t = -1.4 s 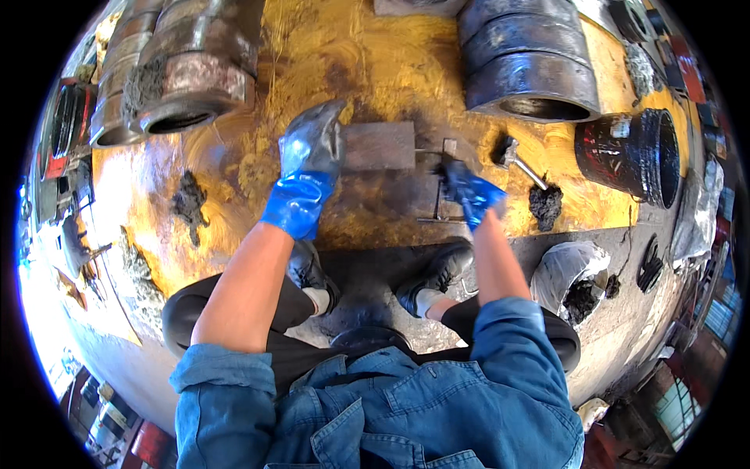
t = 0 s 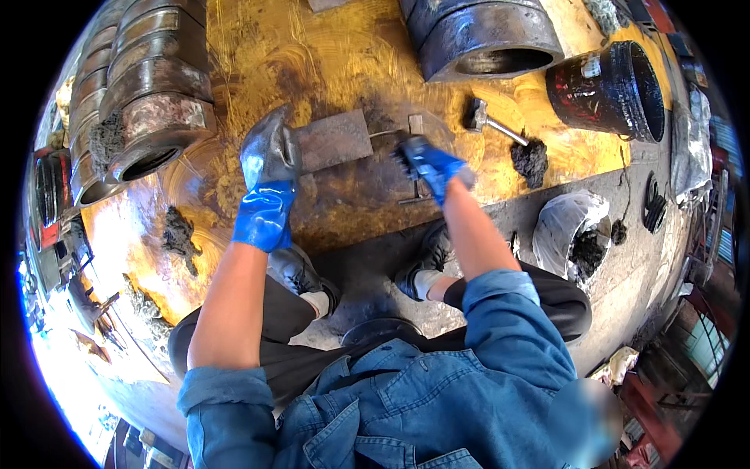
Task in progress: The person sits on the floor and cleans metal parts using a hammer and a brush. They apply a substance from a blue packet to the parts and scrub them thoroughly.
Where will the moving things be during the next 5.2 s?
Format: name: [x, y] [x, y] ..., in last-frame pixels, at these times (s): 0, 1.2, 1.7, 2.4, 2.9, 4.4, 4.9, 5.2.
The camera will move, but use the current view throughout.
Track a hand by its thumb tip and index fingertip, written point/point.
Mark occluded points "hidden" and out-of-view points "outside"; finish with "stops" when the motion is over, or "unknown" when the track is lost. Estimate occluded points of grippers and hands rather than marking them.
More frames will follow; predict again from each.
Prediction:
steel bearing housing with round bore: [329, 141] [323, 150] [313, 145] [343, 149] [341, 143] [314, 191] [341, 153] [348, 149]
flat metal scraper with T-handle: [416, 158] [416, 158] [411, 155] [406, 152] [429, 152] [442, 214] [408, 181] [397, 172]
thin bent metal hook rod: [391, 132] [492, 136] [513, 168] stops
left hand: [287, 128]/[291, 107] [283, 120]/[271, 111] [269, 126]/[272, 133] [315, 141]/[307, 122] [317, 135]/[304, 118] [392, 155]/[416, 132] [314, 127]/[310, 108] [317, 126]/[313, 108]
right hand: [404, 141]/[398, 148] [515, 133]/[517, 132] [365, 99]/[374, 82] [398, 198]/[400, 196] [412, 194]/[413, 192] [450, 232]/[432, 216] [429, 219]/[421, 200] [421, 205]/[418, 209]

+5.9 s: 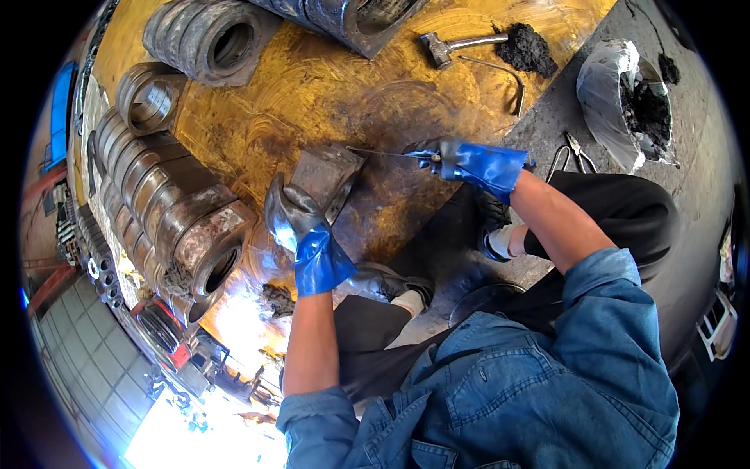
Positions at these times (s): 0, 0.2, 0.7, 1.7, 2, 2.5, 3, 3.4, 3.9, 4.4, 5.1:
steel bearing housing with round bore: [326, 181] [329, 182] [326, 185] [325, 179] [324, 180] [317, 183] [325, 194] [317, 192] [308, 193] [329, 174] [333, 219]
flat metal scraper with T-handle: [393, 154] [392, 151] [405, 158] [387, 146] [378, 164] [357, 53] [672, 120] [624, 163] [699, 100] outside [370, 20]
left hand: [288, 188]/[280, 177] [289, 187]/[281, 177] [289, 186]/[281, 177] [289, 186]/[279, 177] [287, 188]/[278, 180] [287, 190]/[276, 183] [301, 180]/[279, 169] [296, 204]/[268, 189] [293, 211]/[275, 197] [301, 195]/[308, 193] [313, 253]/[319, 241]
right hand: [434, 165]/[423, 161] [431, 165]/[417, 157] [461, 169]/[436, 163] [417, 169]/[402, 153] [403, 189]/[387, 171] [444, 71]/[405, 54] [681, 157]/[675, 150] [635, 192]/[629, 189] [711, 132]/[703, 131] [550, 21]/[491, 32] [533, 57]/[454, 49]

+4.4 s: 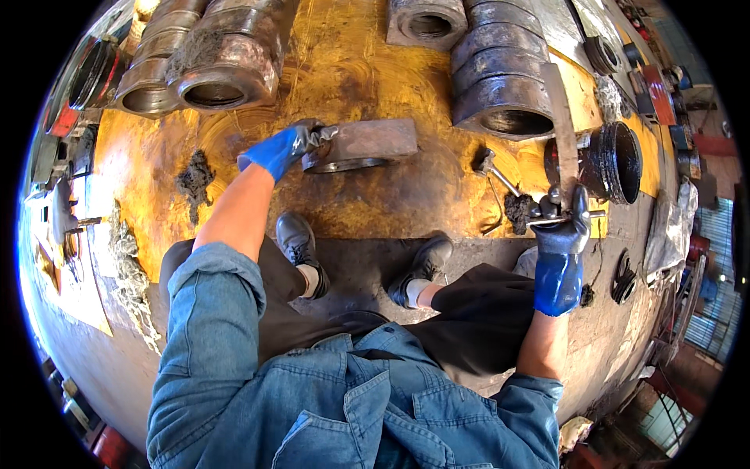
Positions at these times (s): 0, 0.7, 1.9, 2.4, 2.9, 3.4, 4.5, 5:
steel bearing housing with round bore: [361, 144] [361, 167] [365, 162] [369, 161] [380, 151] [424, 130] [395, 169] [394, 164]
flat metal scraper with T-handle: [564, 135] [549, 140] [375, 205] [357, 208] [417, 181] [521, 163] [432, 207] [425, 173]
left hand: [331, 131]/[332, 137] [318, 168]/[330, 168] [347, 212]/[312, 168] [345, 199]/[314, 171] [346, 186]/[324, 152] [408, 152]/[391, 101] [391, 157]/[388, 134] [379, 148]/[379, 138]
right hand: [589, 196]/[575, 183] [575, 199]/[551, 175] [425, 246]/[401, 224] [400, 242]/[373, 225] [460, 221]/[432, 193] [528, 203]/[529, 180] [442, 245]/[441, 226] [437, 210]/[434, 199]

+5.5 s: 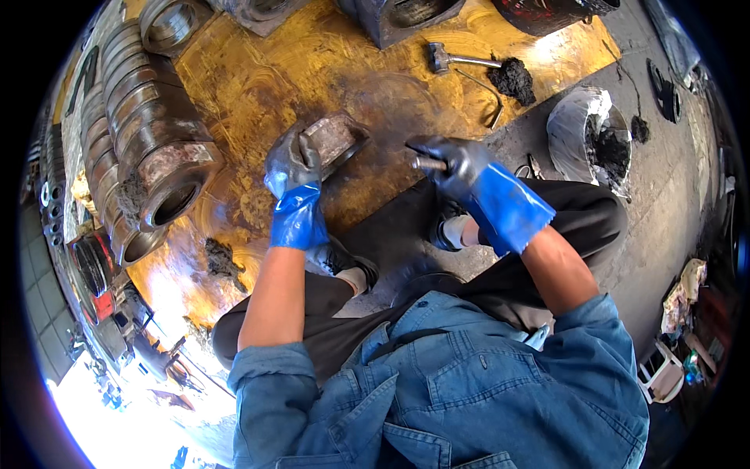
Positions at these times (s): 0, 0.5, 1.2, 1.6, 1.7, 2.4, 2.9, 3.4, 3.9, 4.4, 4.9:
steel bearing housing with round bore: [333, 142] [335, 142] [338, 141] [337, 142] [329, 143] [327, 150] [304, 138] [302, 131] [308, 126] [299, 134] [300, 132]
flat metal scraper with T-handle: [396, 144] [383, 143] [376, 122] [384, 116] [388, 122] [402, 174] [362, 133] [338, 125] [357, 133] [349, 136] [357, 138]
left hand: [301, 138]/[297, 127] [308, 141]/[304, 131] [310, 136]/[305, 126] [306, 139]/[300, 132] [300, 140]/[294, 133] [325, 164]/[292, 129] [290, 134]/[270, 103] [282, 127]/[266, 93] [284, 116]/[273, 88] [295, 117]/[268, 96] [296, 117]/[269, 96]
right hand: [430, 164]/[413, 154] [417, 155]/[412, 151] [407, 136]/[408, 138] [417, 130]/[417, 133] [411, 134]/[406, 130] [438, 190]/[431, 183] [388, 152]/[386, 154] [372, 147]/[351, 132] [379, 152]/[378, 137] [376, 156]/[371, 146] [380, 165]/[380, 166]

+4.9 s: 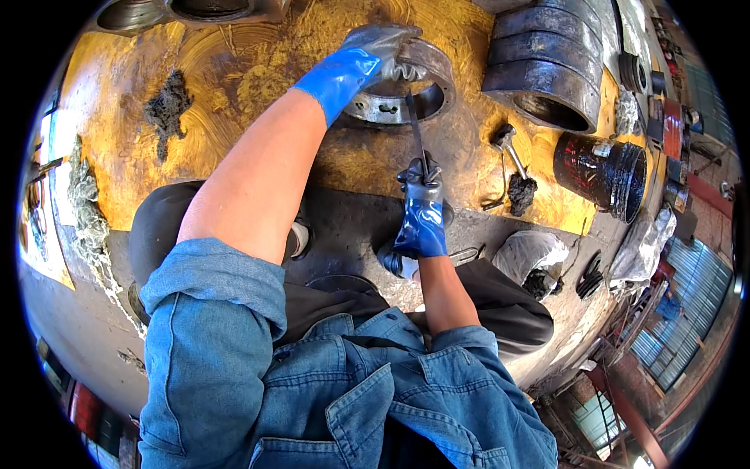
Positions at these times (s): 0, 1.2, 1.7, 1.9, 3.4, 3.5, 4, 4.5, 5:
steel bearing housing with round bore: [398, 82] [398, 85] [396, 84] [396, 85] [398, 95] [406, 100] [393, 118] [381, 111] [400, 107]
flat metal scraper with T-handle: [415, 129] [400, 142] [384, 143] [379, 142] [515, 183] [589, 205] [544, 286] [512, 283] [607, 313]
left hand: [414, 71]/[415, 31] [397, 65]/[415, 32] [403, 75]/[413, 35] [402, 76]/[415, 35] [407, 94]/[405, 41] [405, 97]/[406, 44] [388, 123]/[396, 69] [373, 112]/[383, 60] [383, 97]/[402, 57]
right hand: [410, 165]/[407, 166] [399, 168]/[392, 172] [382, 169]/[376, 173] [378, 170]/[372, 171] [552, 231]/[550, 245] [597, 257]/[590, 268] [535, 297]/[537, 292] [489, 305]/[499, 296] [585, 348]/[581, 328]

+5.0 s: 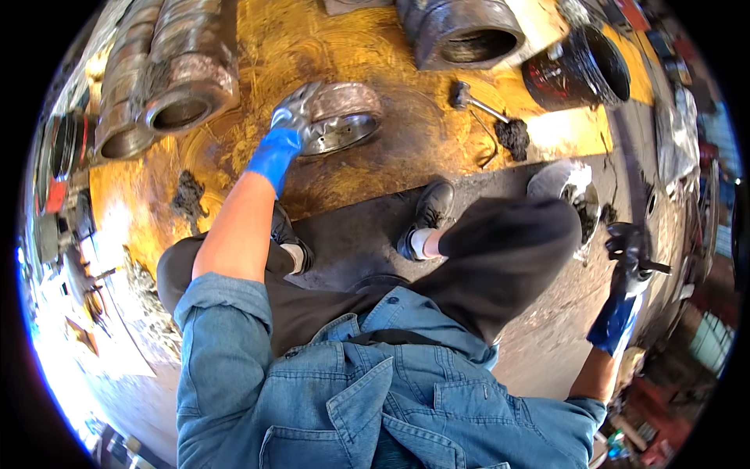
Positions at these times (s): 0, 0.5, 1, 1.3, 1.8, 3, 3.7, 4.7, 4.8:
steel bearing housing with round bore: [340, 117] [348, 100] [324, 99] [325, 100] [325, 101] [335, 101] stops
flat metal scraper with T-handle: [633, 188] [387, 110] [359, 135] [338, 143] [336, 150] [323, 148] [318, 140] [363, 109] [342, 114]
left hand: [324, 117]/[317, 82] [328, 76]/[324, 57] [325, 87]/[309, 58] [327, 87]/[311, 56] [325, 90]/[310, 60] [308, 78]/[306, 62] [297, 73]/[295, 64] [309, 70]/[302, 63] [299, 71]/[300, 67]
right hand: [629, 240]/[617, 222] [406, 150]/[396, 124] [369, 162]/[369, 166] [351, 166]/[352, 169] [343, 178]/[343, 178] [314, 167]/[308, 166] [316, 159]/[309, 156] [362, 133]/[360, 134] [341, 132]/[340, 131]

